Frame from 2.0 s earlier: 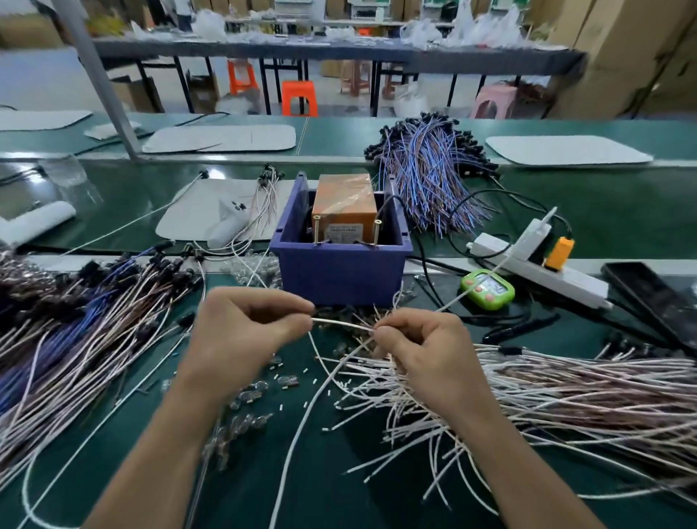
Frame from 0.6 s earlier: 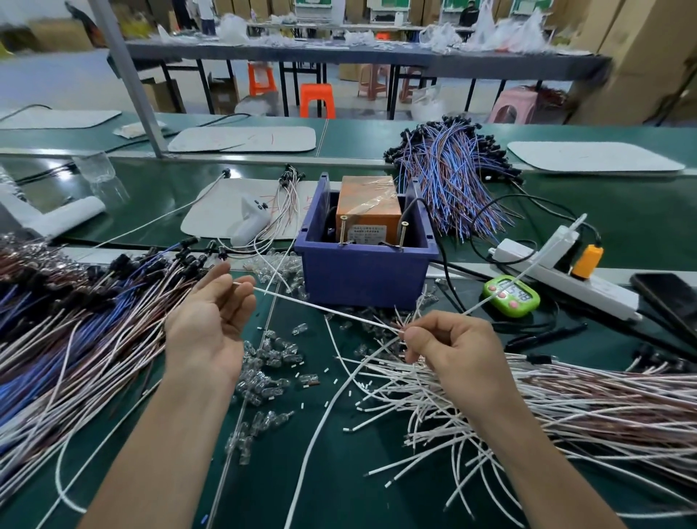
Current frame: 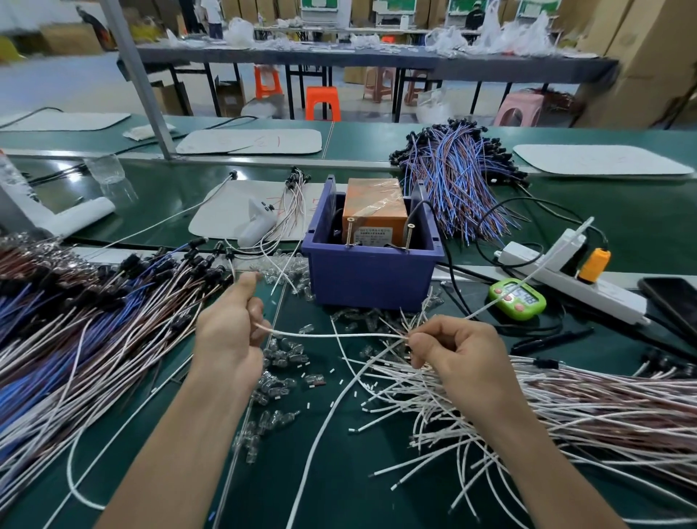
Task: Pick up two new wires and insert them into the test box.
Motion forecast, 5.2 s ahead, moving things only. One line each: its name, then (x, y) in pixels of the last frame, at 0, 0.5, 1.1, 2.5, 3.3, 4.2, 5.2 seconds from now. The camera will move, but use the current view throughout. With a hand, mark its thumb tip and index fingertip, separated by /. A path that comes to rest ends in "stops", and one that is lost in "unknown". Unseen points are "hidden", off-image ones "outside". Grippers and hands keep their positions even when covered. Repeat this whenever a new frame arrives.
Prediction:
white and brown wire pair with black bulb socket: (354, 335) (383, 297) (371, 304) (379, 366) (406, 347) (408, 339) (418, 345)
left hand: (251, 275)/(265, 278) (216, 279)/(243, 272) (315, 279)/(339, 284) (301, 282)/(328, 295) (335, 279)/(354, 285) (334, 266)/(357, 271) (341, 267)/(361, 272)
right hand: (411, 333)/(409, 348) (435, 311)/(427, 318) (412, 325)/(409, 339) (449, 285)/(434, 280) (436, 244)/(432, 238) (445, 235)/(450, 239) (421, 243)/(432, 249)

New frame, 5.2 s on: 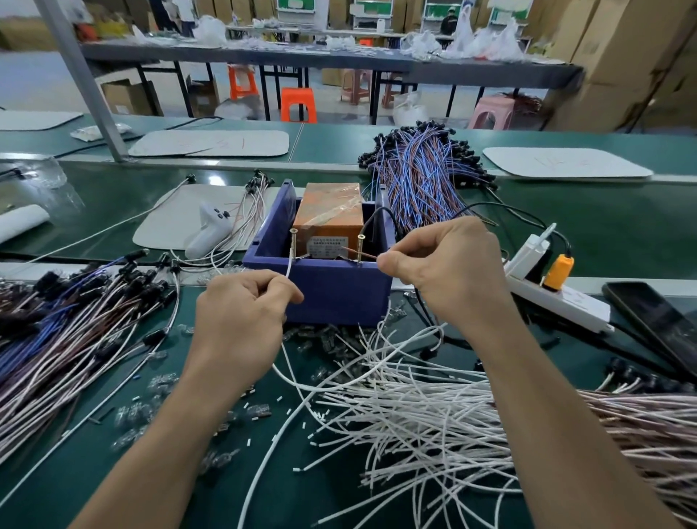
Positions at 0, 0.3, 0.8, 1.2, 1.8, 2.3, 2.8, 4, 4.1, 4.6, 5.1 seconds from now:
left hand: (285, 284)/(308, 289) (284, 284)/(309, 288) (283, 284)/(307, 291) (281, 283)/(308, 290) (282, 283)/(306, 290) (285, 283)/(307, 291) (284, 288)/(303, 295) (274, 288)/(296, 293) (276, 288)/(298, 291) (277, 292)/(299, 300) (282, 286)/(304, 296)
right hand: (374, 256)/(386, 262) (379, 250)/(394, 261) (379, 251)/(391, 260) (378, 249)/(389, 264) (375, 253)/(390, 277) (381, 248)/(389, 274) (386, 255)/(391, 281) (386, 244)/(395, 272) (382, 244)/(391, 272) (391, 247)/(403, 272) (379, 244)/(391, 271)

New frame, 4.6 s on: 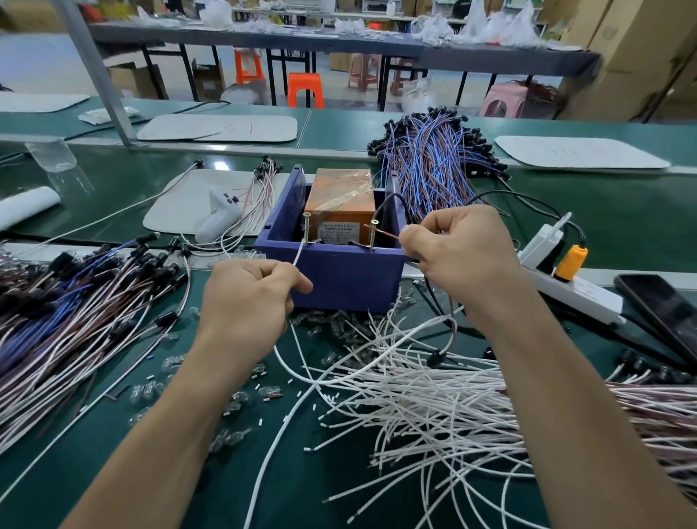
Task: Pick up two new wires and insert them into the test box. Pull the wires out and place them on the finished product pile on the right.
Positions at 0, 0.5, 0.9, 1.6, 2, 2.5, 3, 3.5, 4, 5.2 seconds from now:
white and brown wire pair with black bulb socket: (378, 356) (377, 355) (377, 354) (370, 430) (318, 448) (323, 444) (317, 384) (350, 369) (349, 372) (358, 363)
left hand: (289, 276)/(311, 284) (294, 271)/(316, 281) (291, 271)/(314, 284) (242, 298)/(261, 314) (223, 322)/(235, 322) (201, 310)/(205, 342) (229, 322)/(228, 338) (279, 378)/(294, 341) (304, 376)/(308, 372) (297, 362)/(295, 332)
right hand: (404, 233)/(416, 258) (392, 230)/(403, 257) (398, 230)/(406, 255) (463, 332)/(469, 345) (325, 393)/(328, 358) (348, 480)/(344, 459) (379, 377)/(377, 370) (392, 383)/(389, 365) (394, 380)/(392, 366) (400, 372)/(397, 361)

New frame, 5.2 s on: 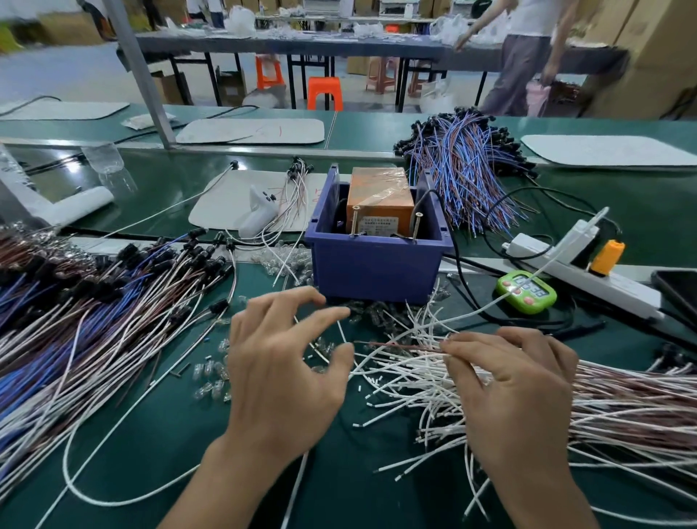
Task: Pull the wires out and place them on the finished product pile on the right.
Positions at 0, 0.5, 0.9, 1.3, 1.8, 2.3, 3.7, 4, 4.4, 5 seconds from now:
white and brown wire pair with black bulb socket: (403, 347) (402, 352) (410, 347) (451, 349) (576, 363) (596, 360) (602, 348) (577, 359) hidden hidden
left hand: (349, 343)/(346, 316) (341, 338)/(344, 337) (361, 347)/(348, 295) (432, 343)/(421, 361) (510, 360)/(506, 373) (486, 370)/(490, 372) (447, 346)/(459, 343) (450, 349)/(460, 341) (562, 453)/(555, 330) (505, 381)/(512, 338)
right hand: (444, 355)/(440, 345) (436, 358)/(437, 349) (449, 355)/(445, 346) (469, 358)/(456, 353) (646, 391)/(637, 379) outside outside outside (605, 458)/(602, 349) (593, 409)/(576, 342)

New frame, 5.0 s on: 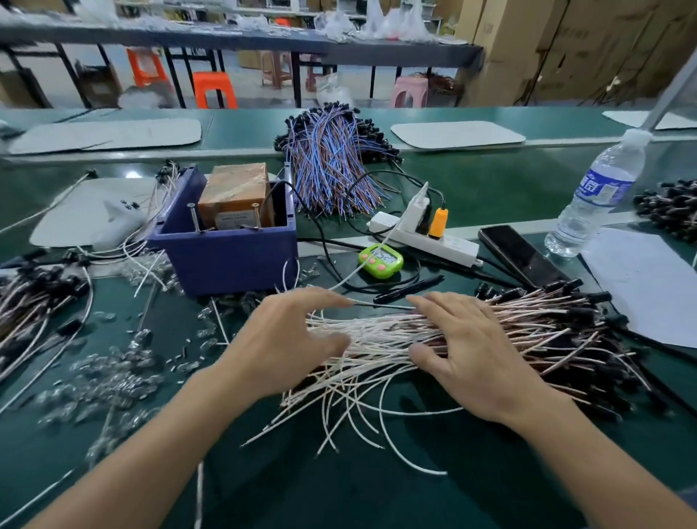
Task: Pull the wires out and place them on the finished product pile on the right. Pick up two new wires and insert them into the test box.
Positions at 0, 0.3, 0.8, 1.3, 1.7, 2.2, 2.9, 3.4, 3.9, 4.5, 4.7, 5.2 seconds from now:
second white and brown wire pair with black bulb socket: (27, 356) (27, 356) (27, 356) (19, 360) (33, 345) (65, 326) (167, 313) (186, 333) (187, 334) (194, 298) (205, 284) (199, 288)
left hand: (347, 337)/(352, 300) (235, 327)/(252, 322) outside outside outside outside/(28, 355) (74, 337)/(79, 325) (169, 335)/(169, 320) (166, 337)/(160, 320) (108, 318)/(101, 306) (125, 333)/(128, 323) (37, 321)/(42, 312)
right hand: (410, 342)/(405, 294) (269, 326)/(247, 322) (129, 332)/(67, 335) (60, 314)/(31, 329) (78, 284)/(48, 298) (116, 265)/(108, 273) (239, 306)/(220, 314) (183, 328)/(175, 331) (192, 327)/(198, 341) (235, 297)/(232, 314) (252, 282)/(249, 301) (267, 276)/(264, 290)

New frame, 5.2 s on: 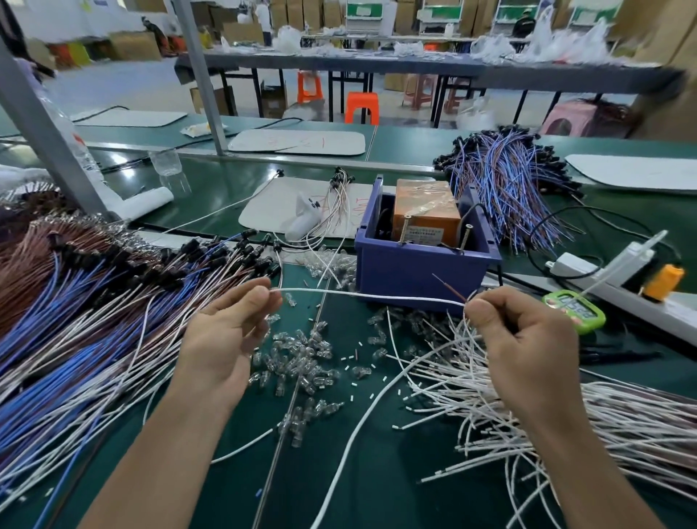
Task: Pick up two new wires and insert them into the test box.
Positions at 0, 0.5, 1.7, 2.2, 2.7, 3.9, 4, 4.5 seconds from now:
second white and brown wire pair with black bulb socket: (392, 298) (380, 309) (385, 311) (349, 353) (378, 376) (444, 323) stops
left hand: (268, 294)/(271, 287) (240, 289)/(250, 283) (346, 312)/(364, 319) (254, 295)/(273, 287) (301, 303)/(335, 292) (376, 254)/(374, 267) (374, 253)/(373, 267) (371, 250)/(367, 264)
right hand: (470, 304)/(466, 319) (456, 308)/(456, 320) (438, 330)/(434, 337) (392, 369)/(397, 375) (409, 330)/(404, 341) (509, 250)/(508, 250) (514, 253)/(513, 252) (519, 241)/(521, 241)

